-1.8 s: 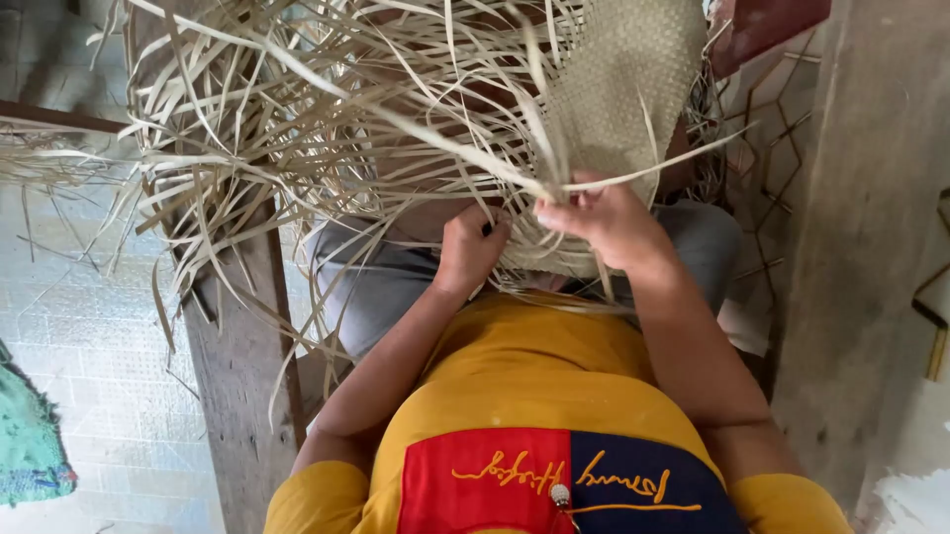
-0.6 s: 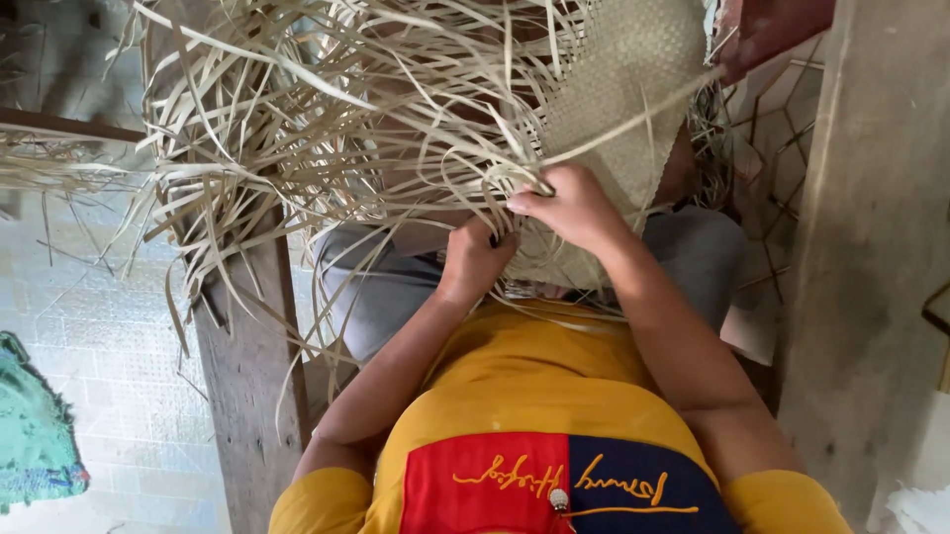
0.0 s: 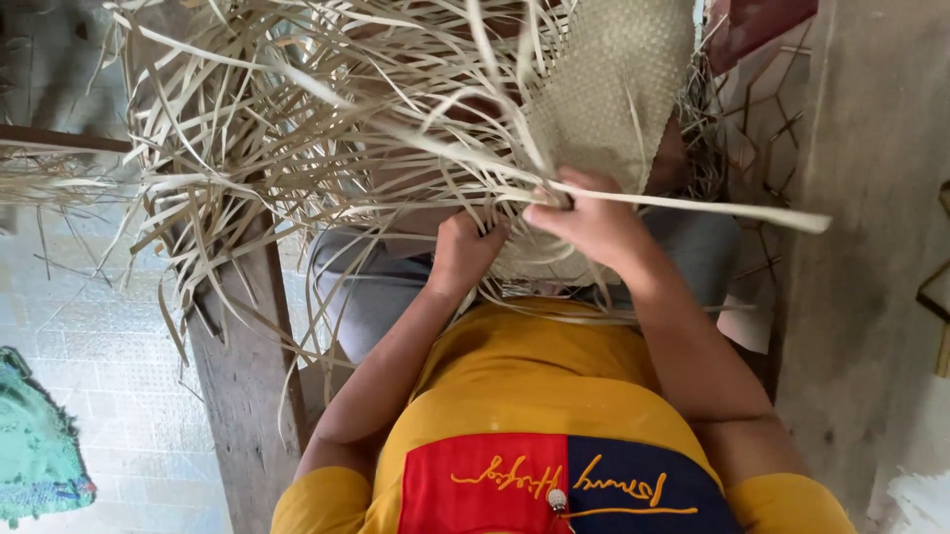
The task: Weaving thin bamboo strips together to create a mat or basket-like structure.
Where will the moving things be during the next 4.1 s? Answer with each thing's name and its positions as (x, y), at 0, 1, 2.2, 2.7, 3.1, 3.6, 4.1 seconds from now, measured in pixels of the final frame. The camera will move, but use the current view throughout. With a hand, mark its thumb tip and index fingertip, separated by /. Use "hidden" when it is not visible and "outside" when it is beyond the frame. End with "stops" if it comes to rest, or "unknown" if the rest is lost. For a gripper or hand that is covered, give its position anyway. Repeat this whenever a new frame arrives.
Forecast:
left hand: (496, 227)/(499, 226) (504, 237)/(504, 232) (513, 225)/(505, 220) (500, 226)/(497, 221) (499, 217)/(497, 213) (515, 209)/(490, 186) (497, 210)/(489, 211)
right hand: (517, 218)/(543, 210) (501, 209)/(518, 211) (531, 222)/(526, 222) (518, 218)/(532, 212) (497, 208)/(514, 202) (494, 210)/(516, 210) (523, 228)/(533, 224)

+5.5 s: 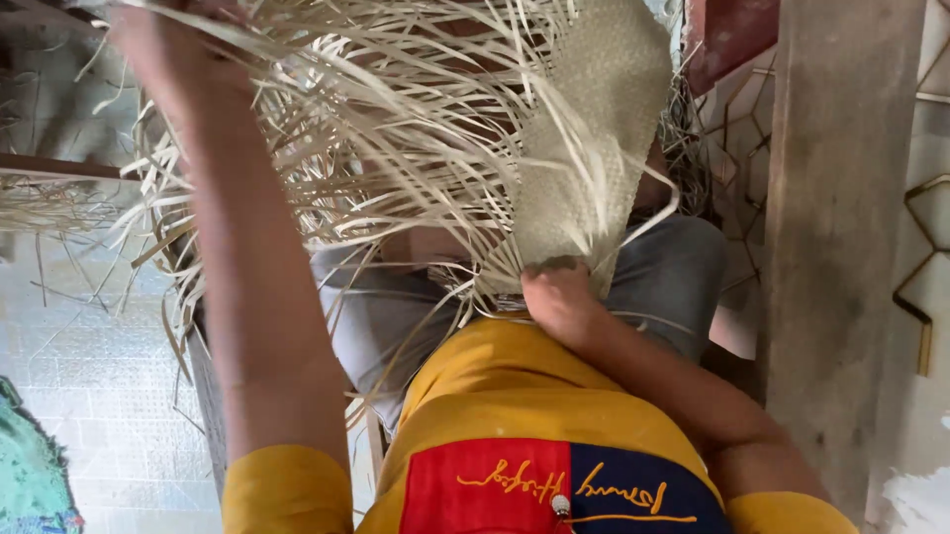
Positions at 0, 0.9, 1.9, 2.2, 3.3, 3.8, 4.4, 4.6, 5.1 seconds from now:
left hand: outside (502, 282)/(510, 270) (459, 277)/(448, 259) (481, 266)/(474, 261) (470, 203)/(462, 195) (454, 185)/(456, 183) (496, 224)/(494, 215) (481, 219)/(477, 208) (257, 191)/(263, 152)
right hand: (536, 287)/(535, 279) (618, 255)/(630, 244) (521, 228)/(507, 221) (507, 225)/(501, 228) (489, 235)/(491, 228) (486, 233)/(488, 230) (495, 219)/(492, 220) (490, 219)/(490, 218) (481, 234)/(483, 233)

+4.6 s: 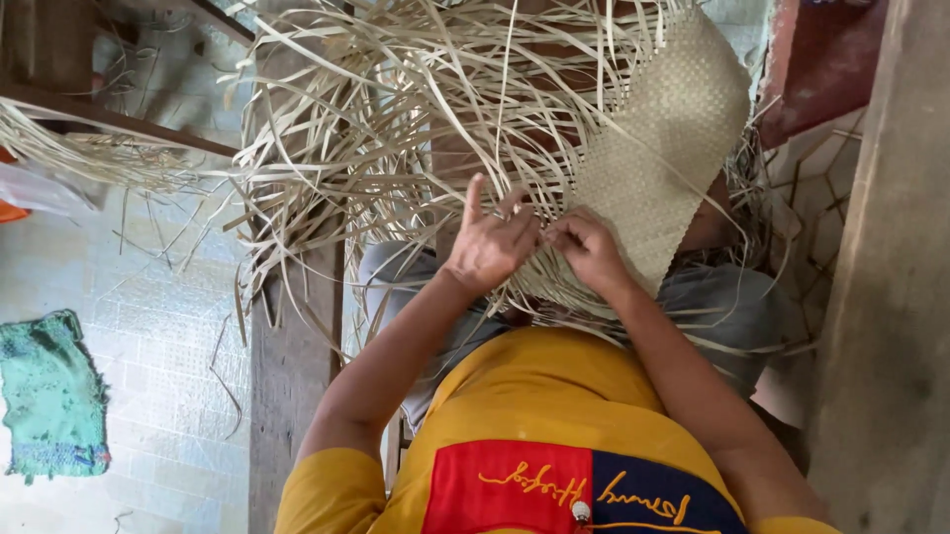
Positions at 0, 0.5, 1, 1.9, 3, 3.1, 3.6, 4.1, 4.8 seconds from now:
left hand: (542, 231)/(540, 220) (344, 174)/(355, 140) (513, 267)/(509, 256) (514, 269)/(509, 266) (520, 262)/(520, 262) (518, 260)/(519, 261) (509, 270)/(508, 272) (524, 267)/(517, 261) (520, 261)/(519, 261)
right hand: (549, 233)/(548, 232) (538, 245)/(540, 245) (570, 234)/(573, 230) (569, 230)/(578, 227) stops

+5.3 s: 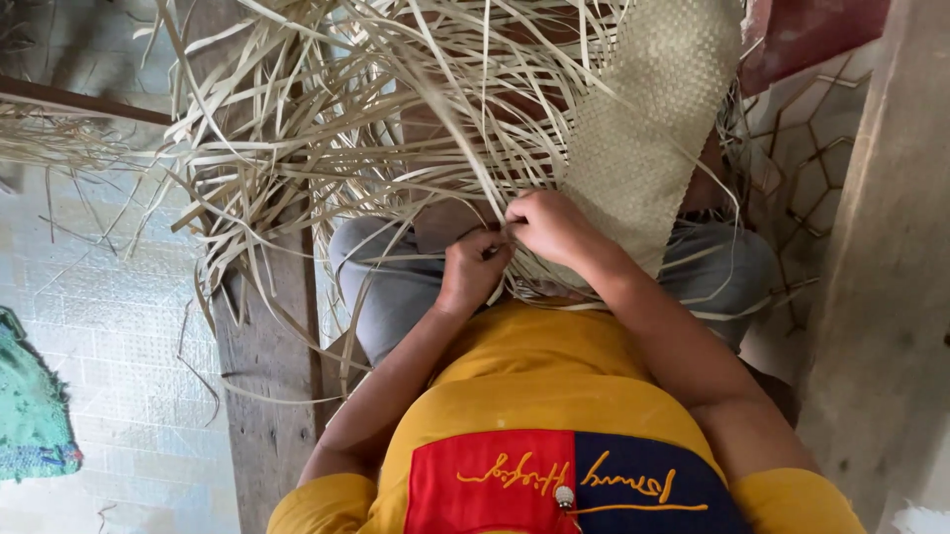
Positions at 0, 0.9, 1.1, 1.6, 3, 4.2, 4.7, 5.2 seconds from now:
right hand: (513, 228)/(512, 230) (526, 272)/(532, 267) (566, 222)/(566, 203) (536, 271)/(537, 267) (531, 248)/(526, 246) (543, 258)/(552, 256) (546, 247)/(553, 247) (545, 243)/(544, 244)

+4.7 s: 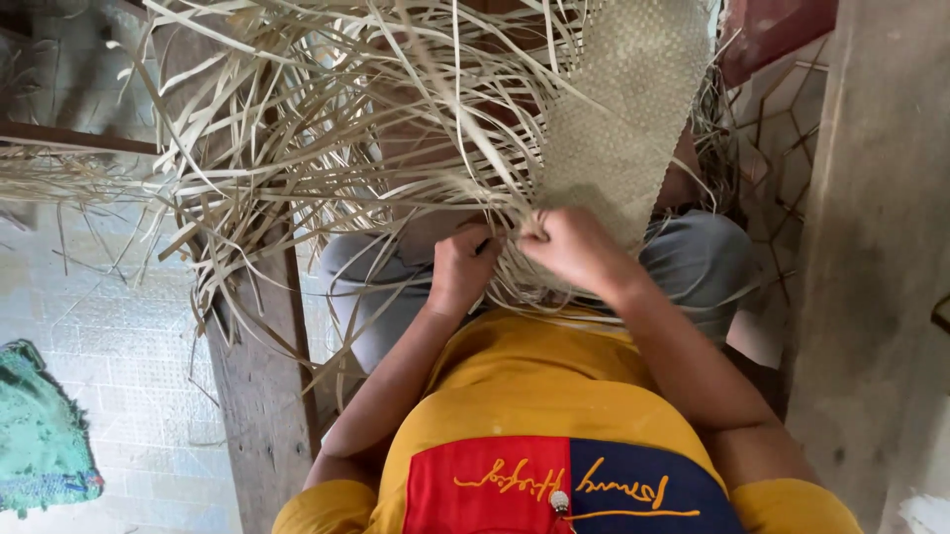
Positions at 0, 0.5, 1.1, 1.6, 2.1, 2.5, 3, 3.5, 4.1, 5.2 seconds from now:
left hand: (492, 236)/(492, 257) (501, 244)/(505, 243) (505, 244)/(495, 255) (505, 237)/(505, 236) (498, 236)/(502, 237) (505, 239)/(506, 242) (504, 247)/(495, 247) (516, 250)/(505, 248) (508, 232)/(508, 235) (510, 242)/(502, 242)
right hand: (522, 251)/(530, 251) (518, 247)/(518, 248) (503, 235)/(522, 234) (545, 241)/(564, 248) (522, 237)/(530, 250) (513, 261)/(549, 272) (513, 236)/(512, 238) (497, 222)/(525, 223) (556, 219)/(562, 216) (494, 218)/(525, 216)

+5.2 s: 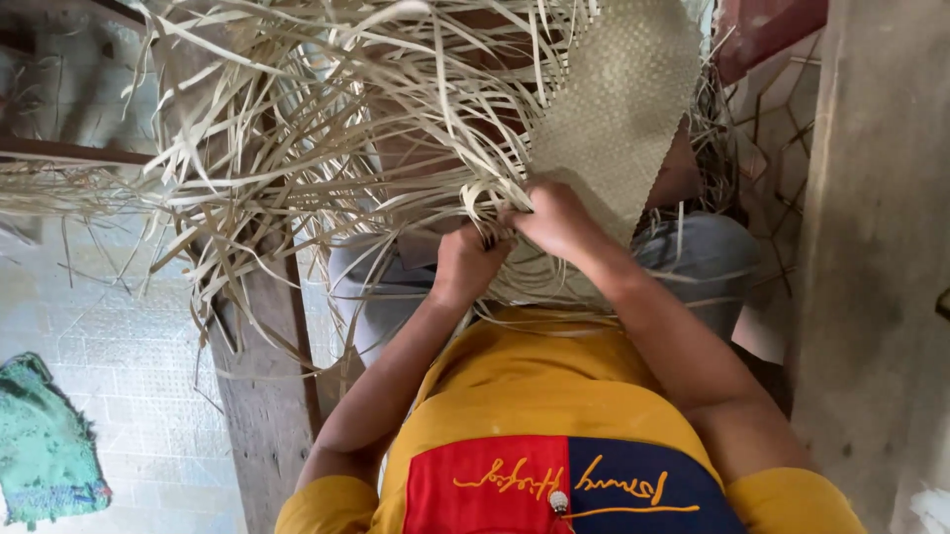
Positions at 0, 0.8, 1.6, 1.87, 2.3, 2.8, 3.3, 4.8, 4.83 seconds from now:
left hand: (505, 248)/(497, 247) (505, 230)/(497, 246) (498, 234)/(491, 241) (506, 232)/(486, 248) (500, 232)/(494, 233) (508, 225)/(487, 242) (458, 159)/(464, 141) (440, 274)/(445, 259) (449, 270)/(451, 257)
right hand: (487, 224)/(518, 221) (510, 253)/(550, 269) (512, 232)/(531, 237) (500, 226)/(522, 228) (536, 201)/(540, 210) (509, 269)/(507, 265) (529, 286)/(533, 276) (519, 223)/(519, 212) (516, 222)/(516, 211)

